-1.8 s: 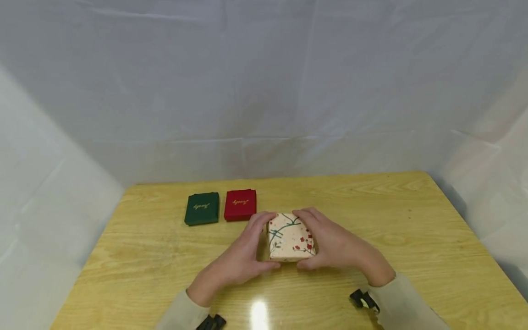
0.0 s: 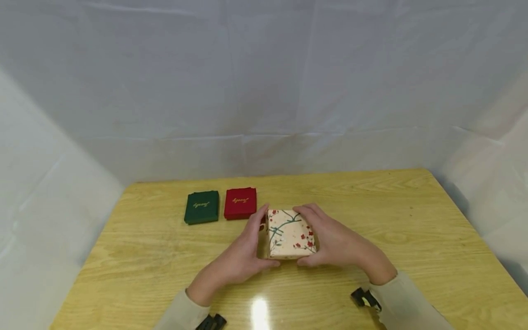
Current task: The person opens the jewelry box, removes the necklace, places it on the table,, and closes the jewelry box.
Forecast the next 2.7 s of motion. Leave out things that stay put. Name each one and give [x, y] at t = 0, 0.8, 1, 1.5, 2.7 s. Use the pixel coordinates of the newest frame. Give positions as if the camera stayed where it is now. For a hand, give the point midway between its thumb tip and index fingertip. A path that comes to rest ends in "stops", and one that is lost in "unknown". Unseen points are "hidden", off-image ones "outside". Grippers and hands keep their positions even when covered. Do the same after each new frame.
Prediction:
floral jewelry box lid: [291, 233] [291, 235] [291, 234] [291, 234] [302, 227]
right hand: [287, 232] [286, 234] [286, 234] [287, 233] [297, 227]

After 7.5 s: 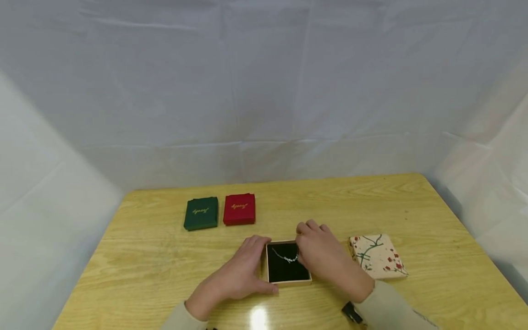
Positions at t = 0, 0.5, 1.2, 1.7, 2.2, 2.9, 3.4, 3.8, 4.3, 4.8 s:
cream jewelry box base: [288, 263] [289, 263] [288, 263] [288, 263] [288, 264] [289, 274] stops
black velvet insert pad: [287, 263] [288, 262] [288, 262] [287, 261] [287, 261] [287, 250] [288, 248] stops
silver necklace: [288, 259] [288, 259] [288, 264] [288, 264] [287, 263] [287, 252] [288, 250] stops
left hand: [269, 259] [269, 260] [268, 259] [268, 259] [268, 259] [269, 262] [269, 251] [268, 238] stops
right hand: [293, 248] [294, 246] [296, 248] [289, 243] [289, 240] [291, 226] [292, 224] stops

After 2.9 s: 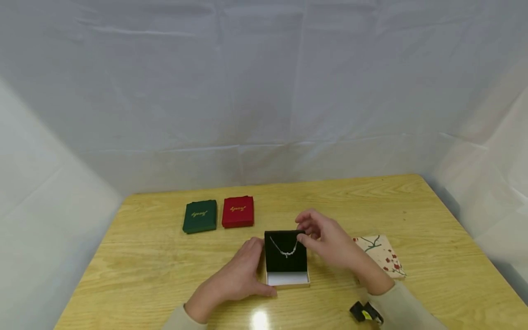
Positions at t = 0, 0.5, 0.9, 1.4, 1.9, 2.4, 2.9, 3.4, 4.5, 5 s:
silver necklace: [285, 253] [286, 251] [286, 249] [285, 248] [284, 247] [284, 246] [282, 247] [283, 247] [282, 244] [280, 240]
left hand: [268, 264] [267, 252] [266, 240] stops
right hand: [289, 228] [290, 225] [290, 223] [290, 221] [289, 222] [282, 241] [279, 247] [278, 247] [281, 241] [277, 236]

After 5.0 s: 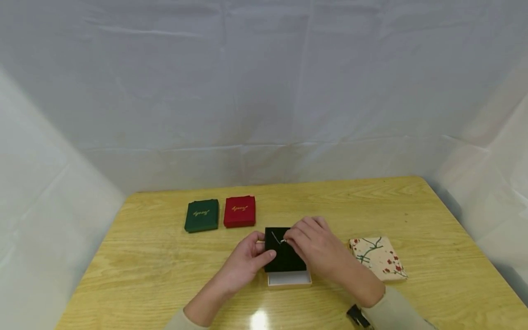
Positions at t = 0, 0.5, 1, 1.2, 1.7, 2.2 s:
silver necklace: [282, 240] [283, 229] [282, 222] [282, 220] [281, 217] [280, 216]
right hand: [279, 236] [280, 224] [279, 219] [278, 217] [276, 214] [274, 212]

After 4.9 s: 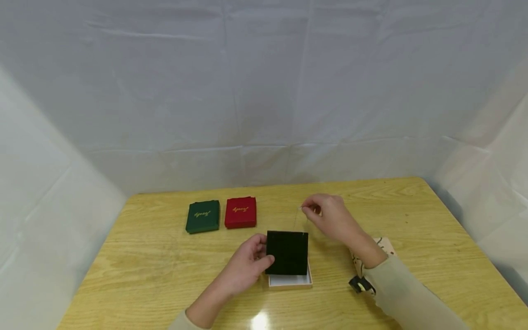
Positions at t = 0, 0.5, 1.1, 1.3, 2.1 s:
silver necklace: [299, 216] [300, 216] [300, 215] [302, 215] [309, 208]
right hand: [293, 209] [294, 209] [295, 208] [296, 207] [304, 197]

